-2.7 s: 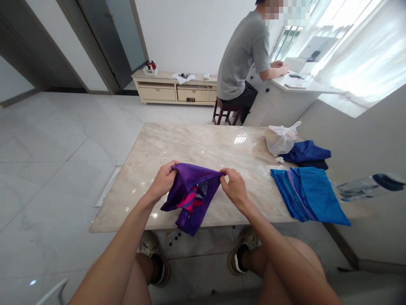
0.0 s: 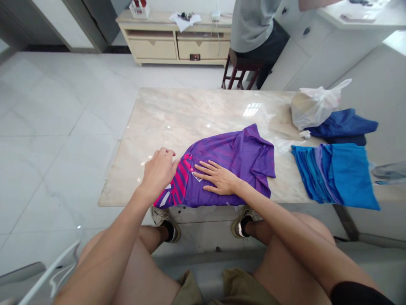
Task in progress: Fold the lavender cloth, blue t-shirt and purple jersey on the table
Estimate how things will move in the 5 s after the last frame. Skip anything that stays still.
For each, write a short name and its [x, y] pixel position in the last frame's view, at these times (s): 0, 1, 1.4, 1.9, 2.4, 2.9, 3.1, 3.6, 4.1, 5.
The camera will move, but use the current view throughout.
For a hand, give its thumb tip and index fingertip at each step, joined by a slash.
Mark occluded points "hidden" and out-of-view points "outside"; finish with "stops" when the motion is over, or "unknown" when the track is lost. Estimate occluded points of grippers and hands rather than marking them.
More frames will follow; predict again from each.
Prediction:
purple jersey with a pink-striped sleeve: [222, 168] [217, 201] [204, 186] [205, 166] [200, 172] [202, 178] [207, 180] [208, 172] [207, 160] [205, 165]
left hand: [178, 159]/[175, 157] [170, 189]/[172, 187] [189, 190]/[189, 187] [181, 171]/[182, 173] [181, 156]/[183, 152] [165, 168]/[159, 156] [168, 168]/[163, 156] [180, 139]/[176, 132] [169, 115]/[168, 110] [184, 182]/[184, 166]
right hand: [202, 188]/[192, 174] [201, 186]/[194, 170] [195, 160]/[194, 147] [210, 119]/[217, 112] [216, 140]/[225, 131] [249, 162]/[255, 152] [254, 159]/[259, 147] [228, 140]/[229, 132] [224, 114]/[225, 108] [225, 184]/[230, 167]

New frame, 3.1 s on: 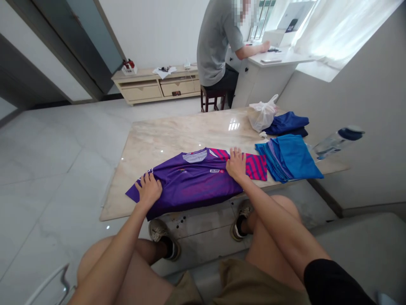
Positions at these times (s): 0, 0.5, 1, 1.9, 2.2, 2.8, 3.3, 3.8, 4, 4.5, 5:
purple jersey with a pink-striped sleeve: [193, 183] [195, 178] [195, 170] [190, 170] [189, 172] [192, 174] [192, 178] stops
left hand: [160, 179]/[155, 171] [167, 155]/[164, 150] [158, 138]/[156, 136] [174, 188]/[173, 175] [170, 185]/[168, 176] [183, 175]/[176, 159] [181, 185]/[177, 169] [146, 167]/[147, 160] [144, 167]/[142, 160] [152, 167]/[148, 162] [171, 155]/[169, 149]
right hand: [228, 159]/[230, 149] [206, 149]/[207, 143] [201, 131]/[202, 126] [208, 183]/[210, 169] [214, 177]/[215, 173] [202, 165]/[204, 155] [207, 173]/[209, 165] [235, 154]/[233, 148] [238, 151]/[238, 145] [231, 150]/[231, 147] [204, 151]/[205, 143]

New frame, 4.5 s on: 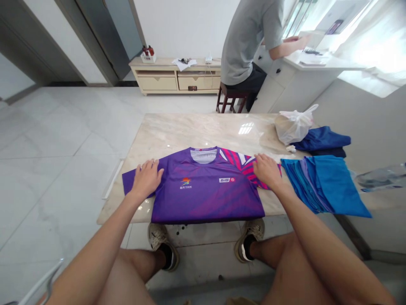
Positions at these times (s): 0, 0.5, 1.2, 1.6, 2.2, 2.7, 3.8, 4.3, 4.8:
left hand: [162, 169]/[157, 161] [184, 157]/[181, 150] [190, 184]/[190, 179] [203, 176]/[202, 175] [210, 184]/[210, 181] [204, 181]/[204, 178] [209, 190]/[212, 179] [179, 169]/[178, 168] [135, 171]/[123, 177]
right hand: [253, 163]/[252, 158] [220, 158]/[221, 148] [269, 166]/[268, 164] unknown

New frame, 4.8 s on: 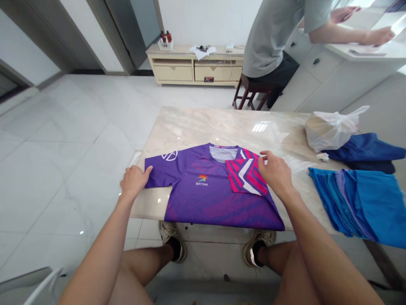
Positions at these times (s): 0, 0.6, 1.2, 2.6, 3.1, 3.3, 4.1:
left hand: [151, 166]/[140, 170] [158, 161]/[156, 162] [220, 184]/[214, 175] [218, 171]/[216, 168] [215, 181]/[217, 168] [218, 181]/[219, 168] [221, 181]/[221, 168]
right hand: [261, 159]/[260, 155] [264, 157]/[258, 156] [262, 161]/[259, 160] [269, 166]/[265, 165] [235, 188]/[231, 180] [233, 191]/[231, 187] [237, 189]/[238, 189]

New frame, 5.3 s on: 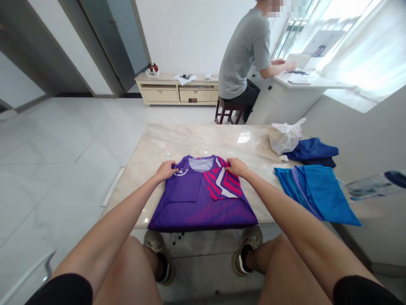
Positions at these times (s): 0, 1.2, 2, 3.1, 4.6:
purple jersey with a pink-striped sleeve: [202, 195] [201, 163] [201, 188] [201, 186] [204, 191]
left hand: [178, 170]/[178, 168] [167, 135]/[162, 139] [175, 203]/[177, 204] [176, 204]/[174, 210] [173, 172]/[169, 163]
right hand: [226, 168]/[227, 167] [236, 135]/[237, 136] [224, 204]/[223, 204] [226, 204]/[227, 208] [227, 168]/[230, 159]

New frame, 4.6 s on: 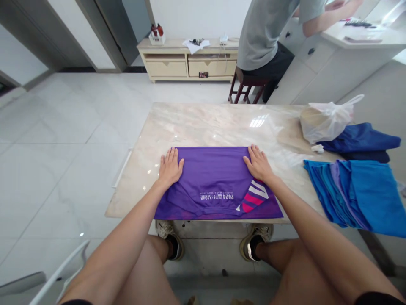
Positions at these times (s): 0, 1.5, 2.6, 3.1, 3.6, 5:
left hand: [182, 160]/[177, 150] [168, 154]/[169, 151] [168, 150]/[169, 149] [169, 149]/[172, 149] [163, 149]/[166, 149] [200, 211]/[200, 210]
right hand: [244, 157]/[247, 148] [240, 177]/[237, 164] [239, 176]/[237, 164] [239, 176]/[236, 164] [239, 176]/[237, 164] [258, 192]/[261, 197]

